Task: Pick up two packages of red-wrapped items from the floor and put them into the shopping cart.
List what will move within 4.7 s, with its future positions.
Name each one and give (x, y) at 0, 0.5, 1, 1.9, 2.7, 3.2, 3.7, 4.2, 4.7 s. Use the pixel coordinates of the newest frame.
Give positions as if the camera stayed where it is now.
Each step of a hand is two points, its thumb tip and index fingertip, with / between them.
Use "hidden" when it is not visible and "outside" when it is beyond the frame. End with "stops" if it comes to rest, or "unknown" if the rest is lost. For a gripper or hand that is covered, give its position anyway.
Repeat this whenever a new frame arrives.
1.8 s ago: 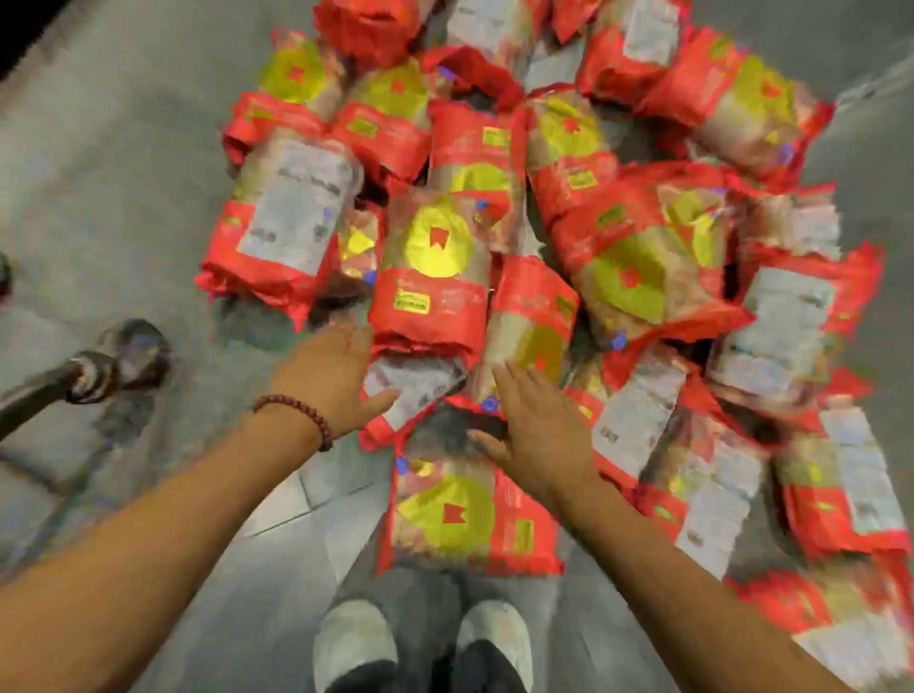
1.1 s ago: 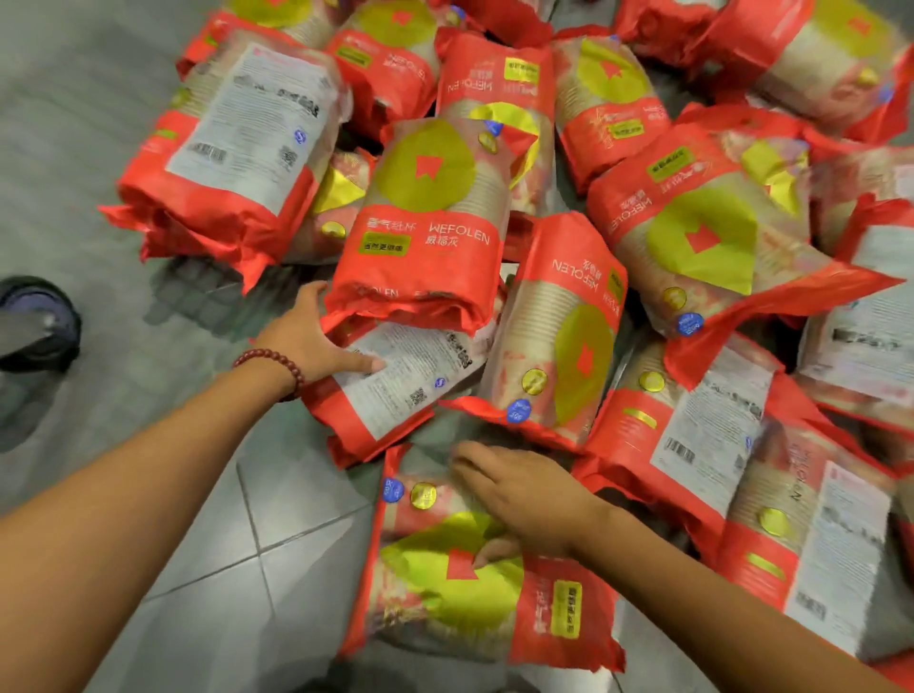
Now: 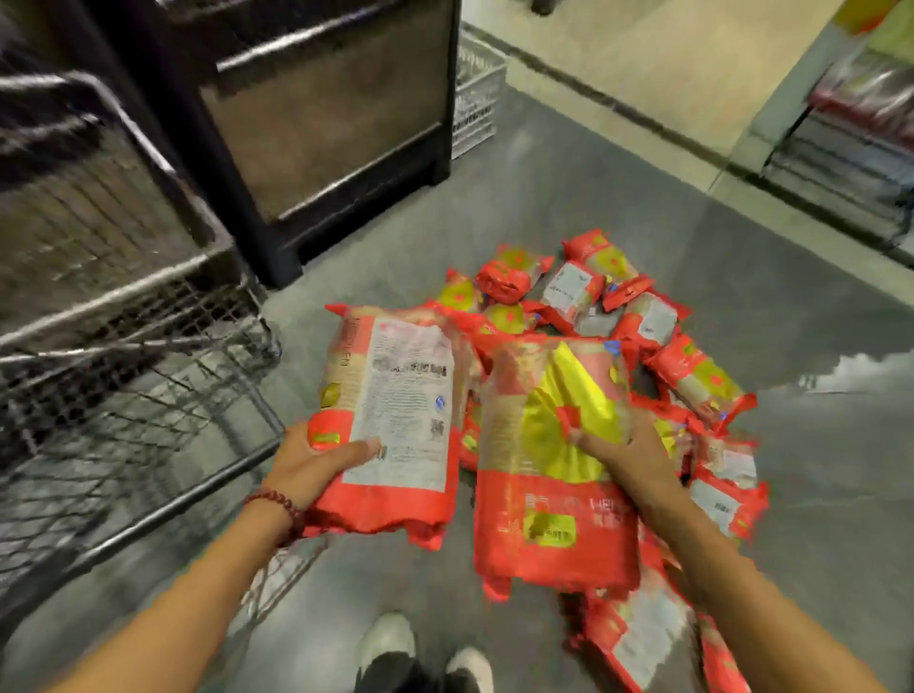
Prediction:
red pack of paper cups: (388, 421) hidden outside outside outside stops
red pack of paper cups: (557, 460) hidden outside outside outside stops
right hand: (551, 436)/(573, 417) outside outside (26, 418)/(59, 387) outside (537, 149)/(599, 115) (542, 367)/(574, 355) (485, 433)/(520, 433) (488, 424)/(516, 432)

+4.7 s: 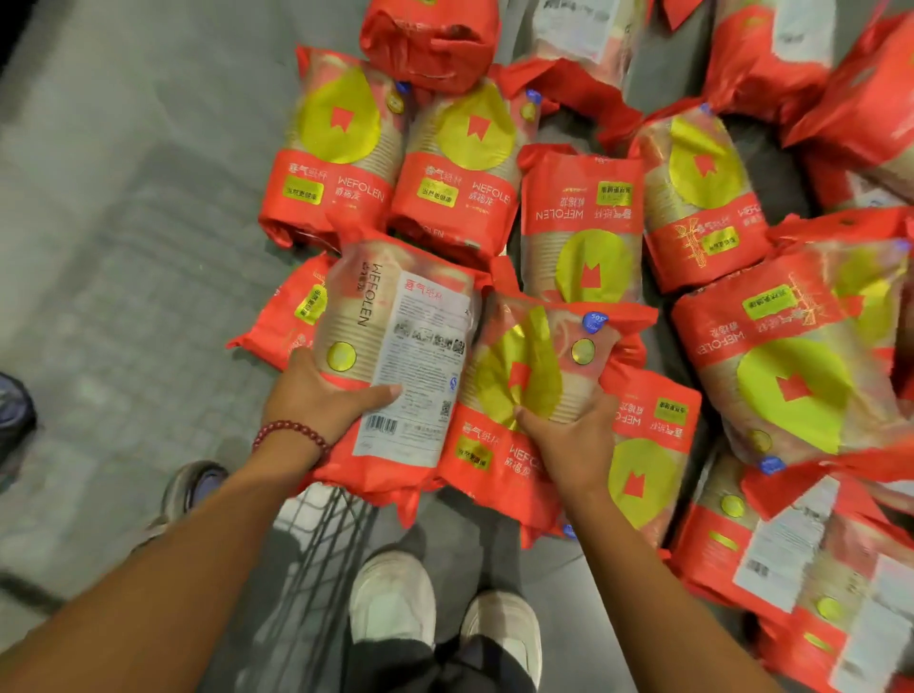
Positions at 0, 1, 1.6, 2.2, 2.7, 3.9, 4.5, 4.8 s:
red pack of paper cups: (293, 314) hidden hidden hidden hidden (353, 348) (360, 317) hidden
red pack of paper cups: (581, 236) hidden hidden hidden hidden (578, 245) (618, 187) hidden

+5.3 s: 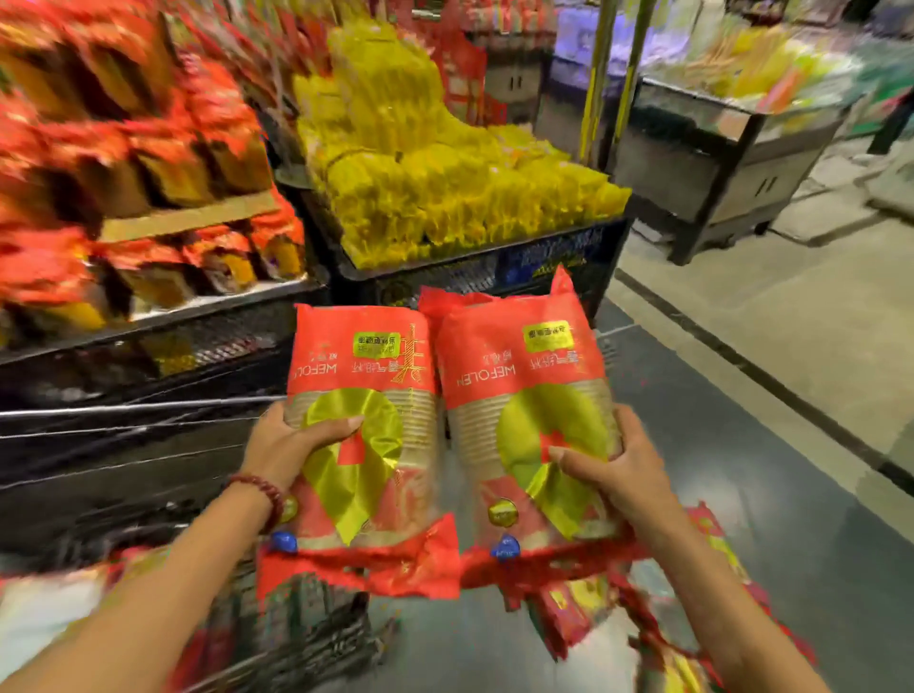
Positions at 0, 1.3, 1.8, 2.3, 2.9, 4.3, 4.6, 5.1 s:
red pack of paper cups: (360, 443) outside outside stops
red pack of paper cups: (531, 429) (84, 637) (109, 608) stops
red pack of paper cups: outside outside outside outside outside outside (487, 599) outside
red pack of paper cups: outside outside outside outside outside outside (664, 677) (156, 510)
left hand: (359, 432)/(347, 406) outside (112, 506)/(91, 441) (584, 666)/(598, 558) outside outside/(553, 679) (487, 587)/(474, 551) outside
right hand: (555, 463)/(577, 426) (96, 663)/(140, 630) (186, 533)/(237, 484) outside outside outside (658, 682)/(687, 646) (163, 508)/(251, 471)

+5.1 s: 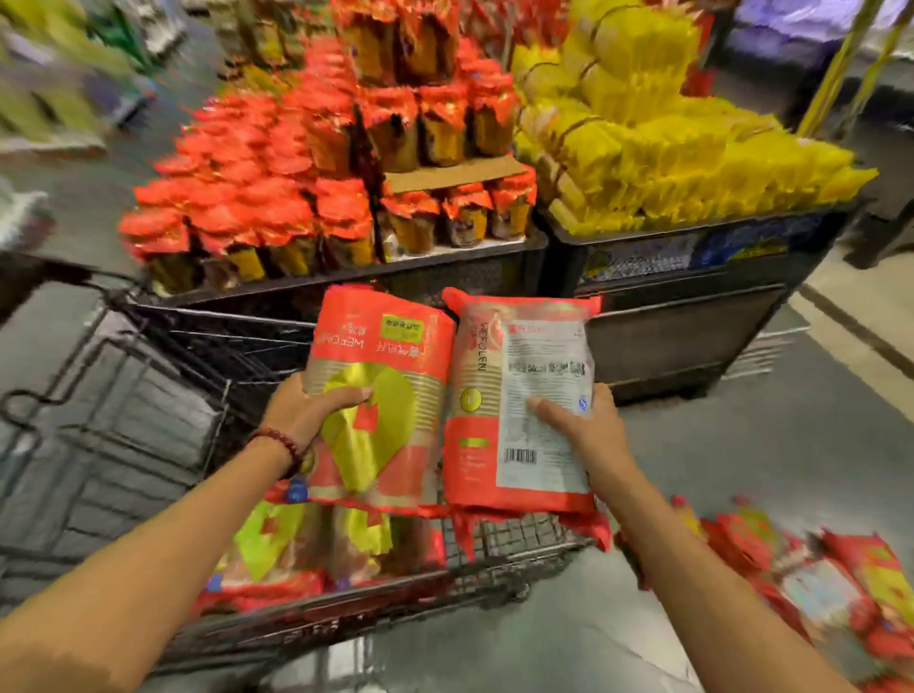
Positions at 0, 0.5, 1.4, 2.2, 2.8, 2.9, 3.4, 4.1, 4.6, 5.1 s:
red pack of paper cups: (374, 400) (259, 516) (247, 547) (247, 547) (247, 547) (247, 547) (247, 547) (247, 547) (247, 547) hidden
red pack of paper cups: (521, 407) (360, 486) (358, 501) (358, 501) (358, 501) (358, 501) (358, 501) (358, 501) (358, 501) hidden
red pack of paper cups: (674, 532) (674, 532) (674, 532) (674, 532) (674, 532) (674, 536) (677, 545) (793, 331) (435, 300) (217, 451)
red pack of paper cups: (715, 592) (715, 592) (715, 592) (715, 592) (715, 592) (712, 590) (724, 602) (899, 383) (546, 310) (342, 450)
left hand: (369, 395)/(359, 383) (250, 495)/(239, 488) (319, 409)/(284, 366) (878, 464)/(889, 405) (687, 541)/(677, 508) (681, 545)/(658, 516) (686, 546)/(660, 541) (788, 323)/(743, 335) (429, 288)/(401, 317) (242, 436)/(222, 461)
right hand: (521, 408)/(553, 395) (362, 484)/(380, 465) (416, 428)/(452, 411) outside (732, 608)/(751, 619) (714, 602)/(734, 619) (722, 605)/(731, 611) (902, 396)/(907, 404) (546, 332)/(570, 312) (354, 465)/(385, 437)

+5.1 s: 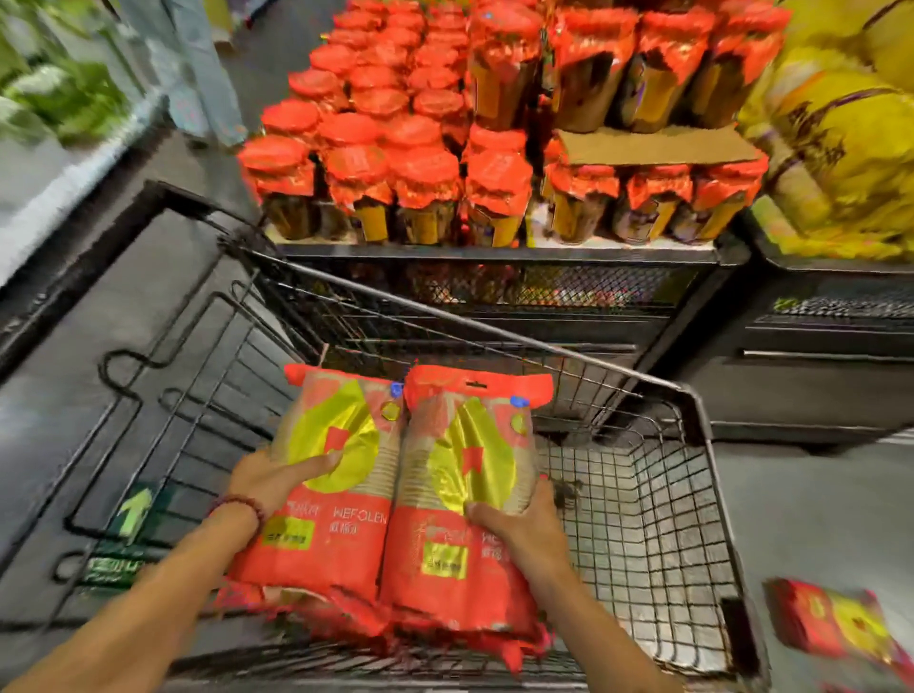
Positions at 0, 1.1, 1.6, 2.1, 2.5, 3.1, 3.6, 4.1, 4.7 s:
red pack of paper cups: (326, 486) (283, 526) stops
red pack of paper cups: (464, 507) (416, 548) stops
red pack of paper cups: (850, 631) (850, 631) (850, 631) (850, 631) (838, 629) (863, 625) outside outside (329, 380)
red pack of paper cups: outside outside outside outside outside outside outside outside (517, 397)
left hand: (349, 453)/(321, 471) (634, 374)/(617, 277) outside outside (850, 634)/(854, 599) (893, 634)/(851, 610) outside outside (336, 344)/(323, 344)
right hand: (467, 514)/(507, 487) (701, 460)/(773, 430) outside outside outside outside outside outside (517, 415)/(553, 390)

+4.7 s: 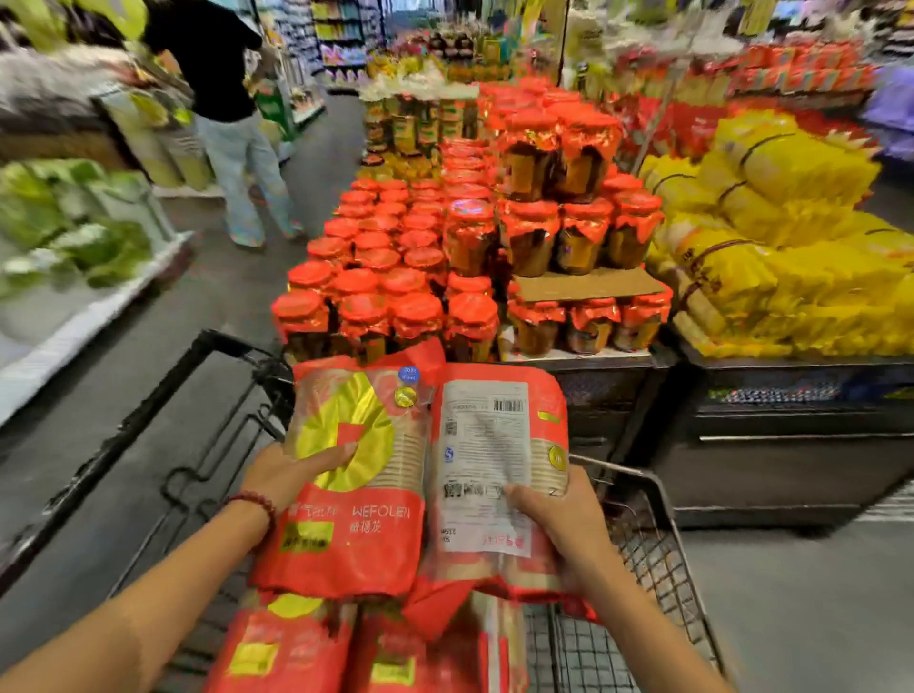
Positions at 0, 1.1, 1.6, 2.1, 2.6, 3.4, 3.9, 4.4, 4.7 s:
red pack of paper cups: (350, 479) (259, 606) hidden hidden hidden hidden hidden hidden hidden
red pack of paper cups: (493, 483) (368, 623) (415, 655) stops
left hand: (360, 450)/(344, 451) (278, 558)/(235, 512) (706, 539)/(682, 419) unknown
right hand: (496, 499)/(525, 478) (387, 595)/(459, 538) (891, 652)/outside unknown

